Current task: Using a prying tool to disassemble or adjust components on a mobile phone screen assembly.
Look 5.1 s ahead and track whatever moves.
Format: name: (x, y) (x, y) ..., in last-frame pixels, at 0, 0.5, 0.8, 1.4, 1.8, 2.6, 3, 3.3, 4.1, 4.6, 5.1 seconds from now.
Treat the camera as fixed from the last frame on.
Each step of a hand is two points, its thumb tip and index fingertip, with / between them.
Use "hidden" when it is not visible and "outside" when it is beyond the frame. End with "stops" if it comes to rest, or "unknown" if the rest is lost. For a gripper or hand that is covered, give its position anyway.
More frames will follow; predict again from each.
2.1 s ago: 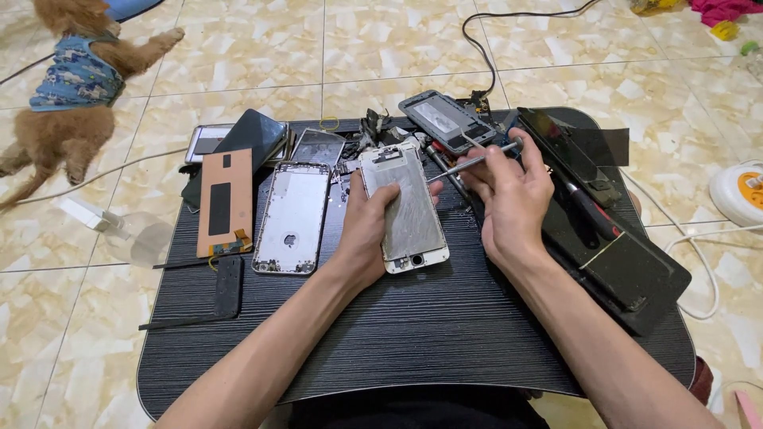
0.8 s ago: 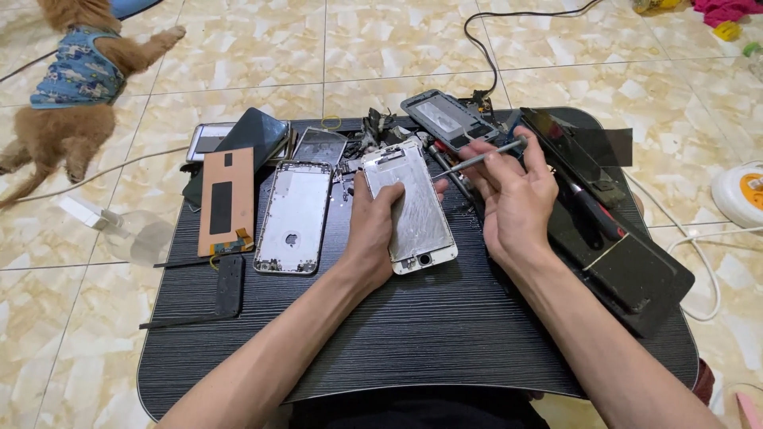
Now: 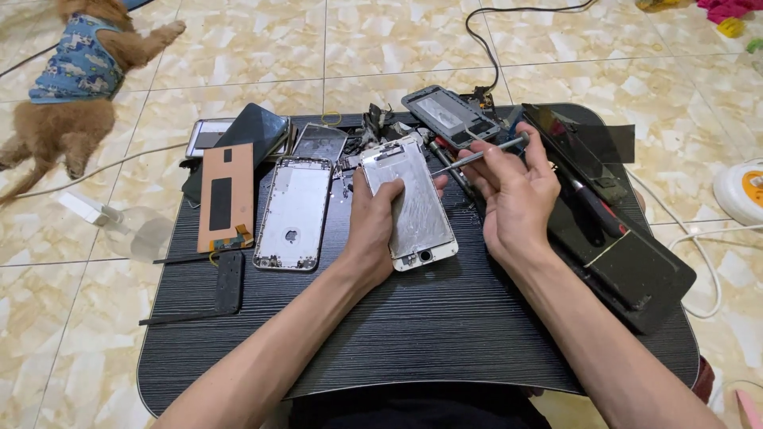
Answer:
white phone screen assembly: (408, 204) (398, 205) (397, 226) (404, 236) stops
thin silver precision screwdriver: (479, 156) (493, 146) (497, 143) (498, 166) (500, 169) (500, 177) (500, 177) (505, 173) stops
left hand: (405, 178)/(395, 164) (392, 181)/(386, 164) (406, 214)/(385, 181) (406, 213)/(382, 182) (456, 225)/(454, 222) (459, 230)/(455, 229) (459, 230)/(456, 230) (468, 226)/(460, 220) (469, 221)/(467, 221) (469, 216)/(473, 203) (469, 211)/(470, 209)
right hand: (488, 147)/(521, 123) (506, 138)/(535, 119) (511, 134)/(535, 117) (514, 138)/(522, 113) (515, 140)/(518, 121) (512, 148)/(511, 127) (511, 148)/(509, 128) (518, 141)/(522, 123) (520, 141)/(524, 121) (528, 137)/(533, 119) (527, 138)/(532, 119)

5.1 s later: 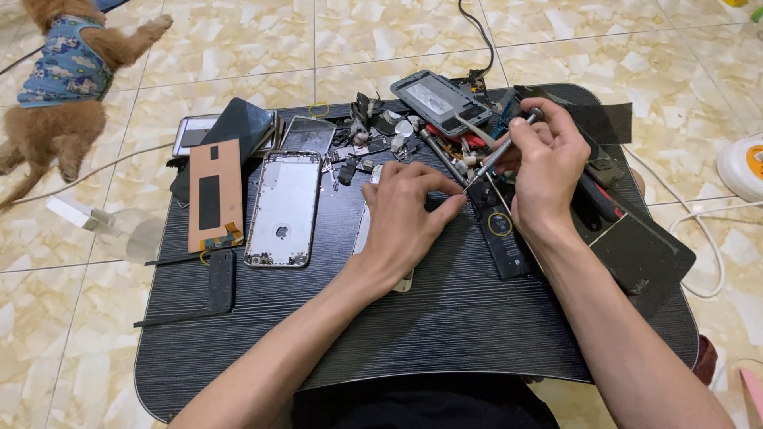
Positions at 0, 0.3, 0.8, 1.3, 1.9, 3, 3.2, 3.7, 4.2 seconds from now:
white phone screen assembly: (390, 229) (390, 229) (390, 229) (390, 229) (390, 229) (393, 225) (391, 223) (353, 178) (354, 180)
thin silver precision screwdriver: (498, 154) (497, 154) (496, 154) (497, 153) (494, 154) (485, 144) (485, 142) (465, 144) (453, 166)
left hand: (459, 200)/(460, 198) (459, 200)/(460, 199) (457, 199)/(457, 196) (458, 200)/(454, 195) (455, 196)/(452, 199) (422, 213)/(364, 169) (423, 212)/(367, 175) (340, 144)/(337, 131) (306, 130)/(373, 135)
right hand: (517, 122)/(522, 102) (516, 123)/(521, 103) (515, 122)/(522, 102) (517, 120)/(523, 101) (513, 120)/(523, 99) (492, 133)/(535, 101) (492, 132)/(535, 100) (470, 132)/(506, 107) (459, 154)/(493, 124)

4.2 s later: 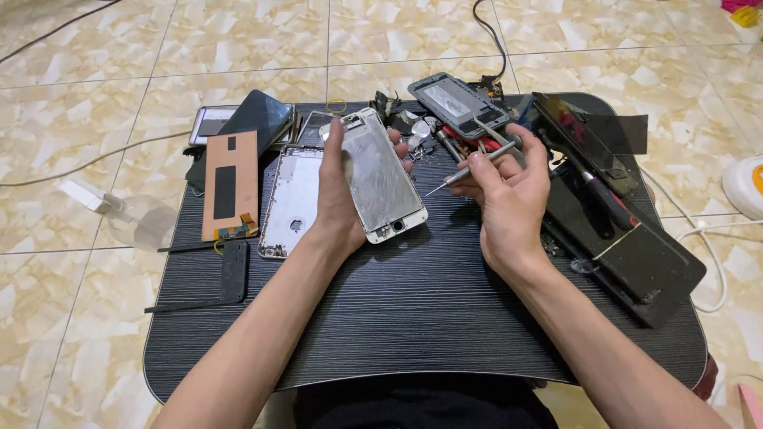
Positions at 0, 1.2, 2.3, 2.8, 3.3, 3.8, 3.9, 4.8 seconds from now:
left hand: (331, 124)/(394, 133) (317, 131)/(381, 126) (318, 132)/(382, 126) (315, 134)/(383, 129) (314, 133)/(382, 129) (385, 154)/(388, 135) stops
right hand: (479, 156)/(514, 128) (474, 158)/(506, 131) (473, 158)/(504, 133) (473, 159)/(504, 123) (469, 163)/(507, 123) (462, 159)/(506, 124) stops

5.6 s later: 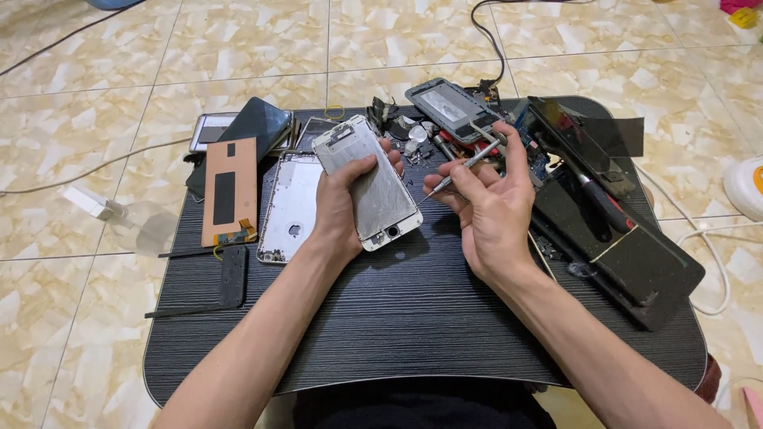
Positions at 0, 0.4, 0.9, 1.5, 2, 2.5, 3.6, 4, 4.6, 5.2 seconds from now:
white phone screen assembly: (367, 184) (365, 183) (365, 182) (365, 169) (388, 134) (359, 163) (369, 158) (369, 170) (371, 181) (375, 185)
thin silver precision screwdriver: (460, 173) (458, 173) (460, 175) hidden hidden hidden (448, 231) (449, 237) stops
left hand: (378, 159)/(378, 142) (374, 159)/(374, 140) (373, 158)/(374, 139) (358, 145)/(371, 127) (355, 134)/(370, 123) (307, 133)/(379, 116) (377, 139)/(372, 120) (364, 133)/(364, 120) (344, 133)/(360, 129) (346, 133)/(374, 130)
right hand: (458, 169)/(500, 123) (460, 172)/(502, 128) (461, 173)/(503, 132) (428, 166)/(424, 148) (407, 182)/(411, 161) (392, 208)/(392, 186) (417, 192)/(419, 179) (411, 205)/(414, 195) (407, 212)/(412, 210) (407, 216)/(413, 207)

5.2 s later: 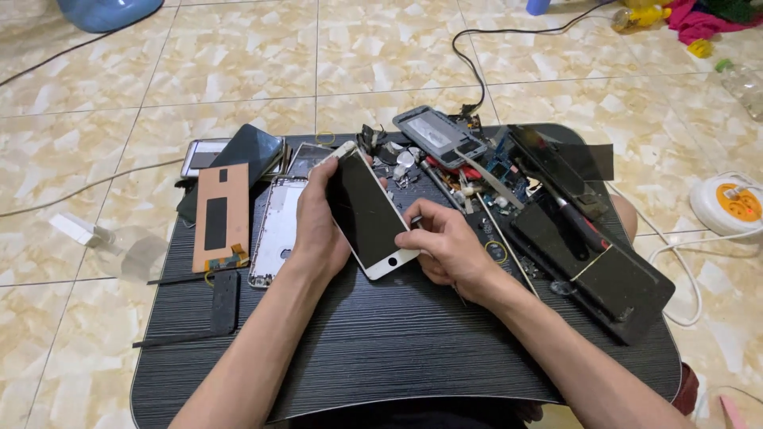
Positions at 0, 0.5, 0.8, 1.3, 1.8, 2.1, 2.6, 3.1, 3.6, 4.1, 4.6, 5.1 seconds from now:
left hand: (338, 162)/(364, 158) (342, 162)/(370, 161) (341, 162)/(371, 160) (347, 162)/(370, 162) (360, 170)/(370, 167) (365, 166)/(369, 169) (366, 159)/(368, 171) (366, 161)/(368, 170) (378, 166)/(373, 163) (372, 170)/(367, 165) (374, 174)/(365, 166) (385, 185)/(378, 166)
right hand: (398, 240)/(403, 232) (399, 240)/(404, 231) (400, 240)/(403, 232) (399, 239)/(403, 233) (400, 240)/(405, 231) (402, 239)/(405, 230) (400, 241)/(404, 232) (402, 242)/(403, 231) (402, 234)/(408, 226) (400, 235)/(406, 227) (400, 233)/(405, 226) (401, 224)/(405, 223)

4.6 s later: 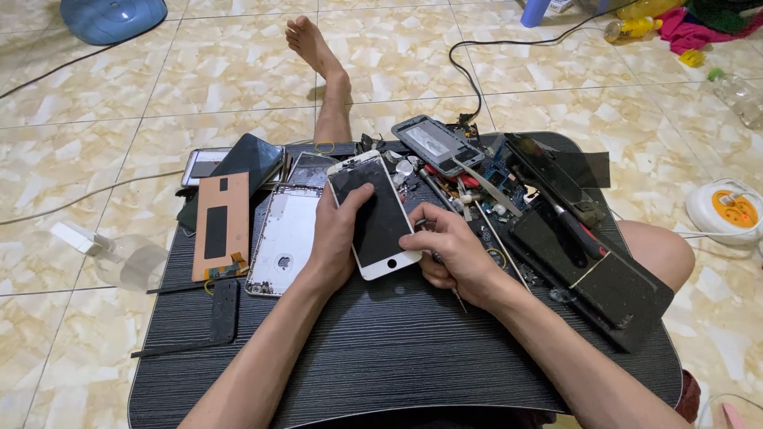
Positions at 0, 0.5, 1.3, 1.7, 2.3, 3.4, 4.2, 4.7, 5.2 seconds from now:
left hand: (373, 182)/(365, 174) (384, 192)/(377, 174) (365, 179)/(370, 181) (372, 176)/(378, 180) (373, 179)/(377, 183) (382, 182)/(381, 175) (376, 188)/(370, 177) (382, 184)/(376, 172) (381, 187)/(377, 176)
right hand: (399, 240)/(404, 233) (400, 231)/(404, 231) (400, 238)/(407, 235) (400, 239)/(407, 236) (399, 240)/(408, 239) (399, 233)/(407, 233) (398, 222)/(402, 238) (393, 231)/(398, 239) (393, 235)/(400, 240)

